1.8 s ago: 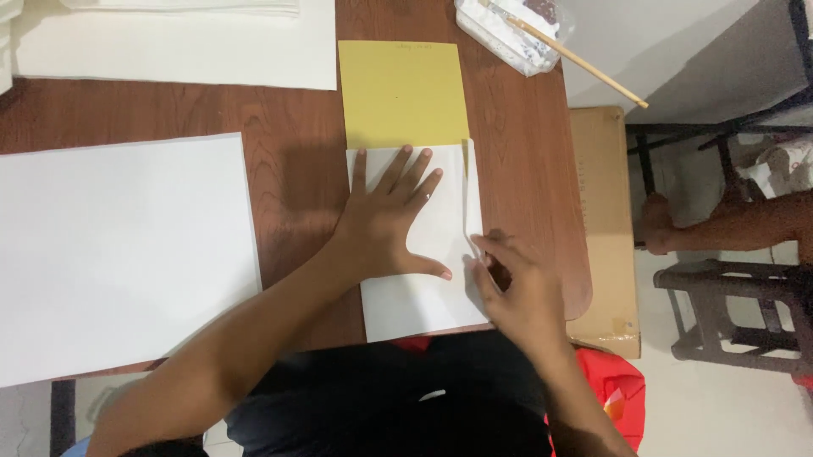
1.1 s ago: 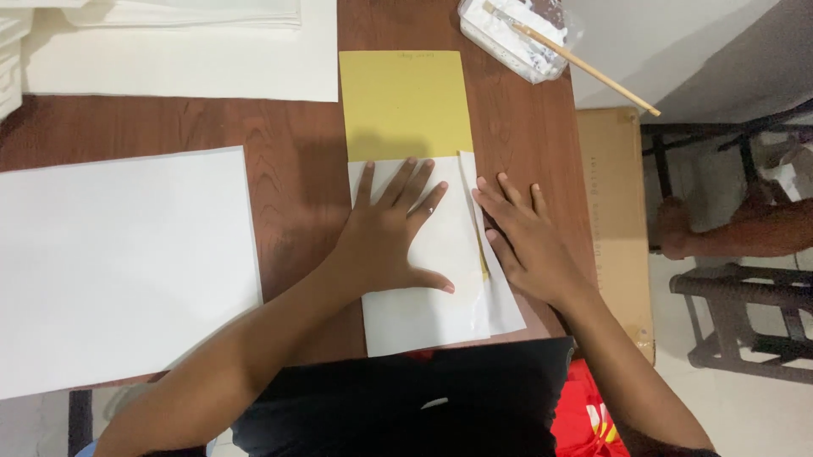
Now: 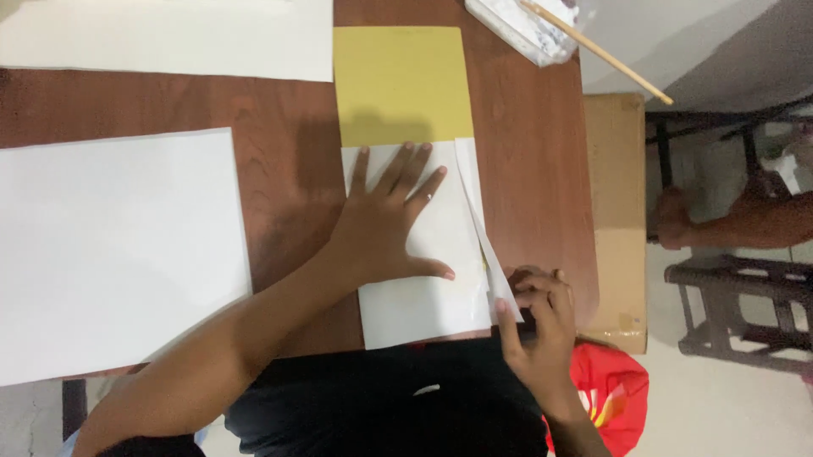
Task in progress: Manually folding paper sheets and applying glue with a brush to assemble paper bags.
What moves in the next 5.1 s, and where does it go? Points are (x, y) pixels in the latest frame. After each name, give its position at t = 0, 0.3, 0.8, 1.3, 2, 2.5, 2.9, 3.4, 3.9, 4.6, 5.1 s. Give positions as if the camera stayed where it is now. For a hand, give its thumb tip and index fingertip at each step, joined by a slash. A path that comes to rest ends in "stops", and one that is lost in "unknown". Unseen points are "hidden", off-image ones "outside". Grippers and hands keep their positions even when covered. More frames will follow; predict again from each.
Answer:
left hand: (455, 283)/(441, 167) (456, 282)/(442, 169) (457, 273)/(442, 166) (456, 273)/(442, 166) (459, 273)/(442, 162) (459, 274)/(442, 163) (459, 274)/(442, 163) (458, 274)/(442, 163) (447, 250)/(439, 172) stops
right hand: (503, 300)/(514, 306) (518, 297)/(522, 322) (497, 295)/(498, 254) (487, 305)/(488, 299) (498, 308)/(483, 312) (489, 311)/(479, 309) (487, 310)/(479, 315) (497, 351)/(483, 331) (485, 225)/(476, 173) (476, 206)/(454, 166) (476, 208)/(453, 169)

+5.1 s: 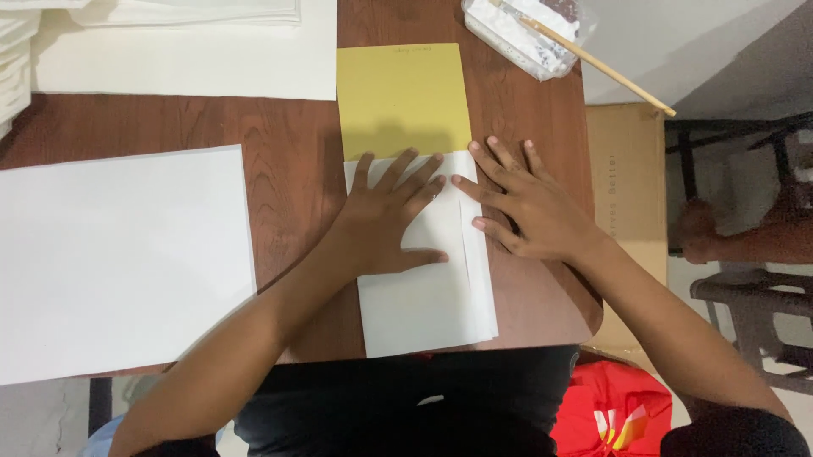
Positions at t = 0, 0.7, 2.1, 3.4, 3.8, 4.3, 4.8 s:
left hand: (443, 258)/(443, 184) (442, 259)/(441, 184) (442, 255)/(441, 184) (441, 260)/(443, 184) (454, 233)/(455, 167) (459, 210)/(451, 162) (443, 258)/(450, 175)
right hand: (475, 221)/(453, 183) (465, 288)/(448, 199) (477, 342)/(474, 296) (496, 395)/(478, 350) (491, 239)/(478, 200) (493, 314)/(483, 289) (493, 354)/(502, 357)

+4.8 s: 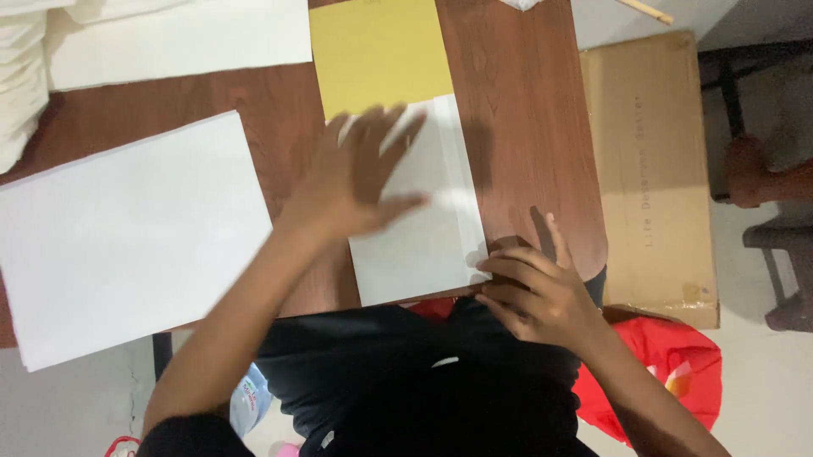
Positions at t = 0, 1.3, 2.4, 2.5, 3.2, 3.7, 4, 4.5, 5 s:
white folded paper bag: (408, 201) (398, 204) (411, 238) (412, 236) (415, 228) stops
yellow cardboard template: (380, 55) (380, 55) (387, 102) (388, 100) (388, 93) (393, 89) (386, 89) stops
left hand: (426, 204)/(422, 119) (378, 261)/(400, 208) (412, 263)/(412, 244) (413, 250)/(413, 241) (408, 210)/(399, 214) (407, 228)/(404, 216) (420, 269)/(420, 220) (441, 303)/(424, 233) (438, 311)/(429, 225)
right hand: (480, 293)/(488, 295) (473, 259)/(469, 240) (443, 253)/(442, 248) (441, 251)/(442, 245) (427, 228)/(442, 231) (426, 220)/(442, 220) (434, 225)/(443, 233) (447, 304)/(436, 265) (465, 295)/(463, 248)

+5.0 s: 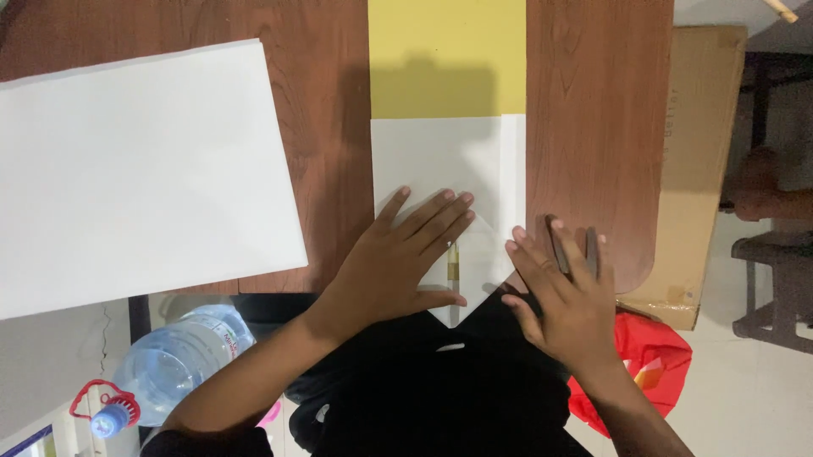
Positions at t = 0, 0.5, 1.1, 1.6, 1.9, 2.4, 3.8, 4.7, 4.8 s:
wooden glue brush: (780, 9) (780, 9) (780, 9) (780, 9) (780, 9) outside (635, 81) (606, 139) (595, 136)
white folded paper bag: (450, 213) (451, 211) (451, 212) (446, 196) stops
left hand: (470, 309)/(473, 214) (455, 254)/(477, 207) (462, 307)/(473, 209) (451, 243)/(453, 177) (440, 242)/(454, 181) (414, 230)/(452, 178) (402, 240)/(449, 170) stops
right hand: (500, 294)/(505, 244) (462, 302)/(461, 248) (466, 341)/(465, 298) (720, 31)/(682, 46) outside outside outside/(719, 53) (648, 120)/(626, 127) (617, 131)/(605, 129)

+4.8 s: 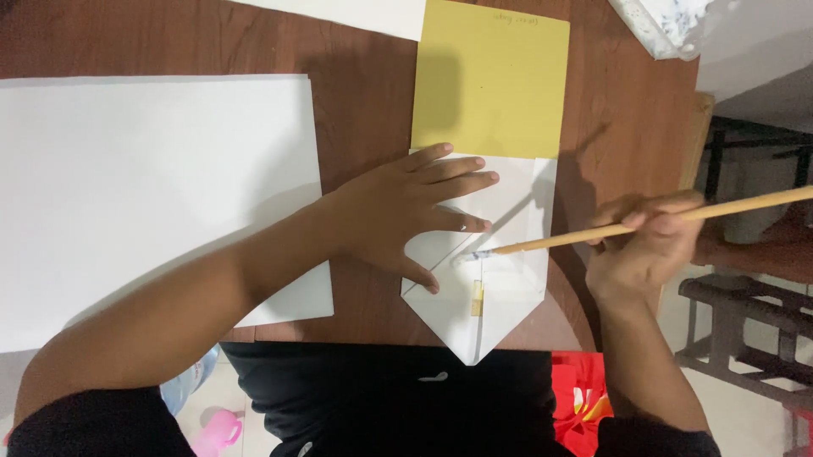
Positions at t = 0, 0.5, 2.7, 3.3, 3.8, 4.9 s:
wooden glue brush: (642, 225) (651, 228) (667, 379) (645, 372) (652, 385) (653, 372)
right hand: (673, 230)/(647, 216) (675, 230)/(651, 223) (690, 377)/(666, 365) (643, 373)/(623, 357) (641, 363)/(621, 361) (680, 375)/(669, 361)

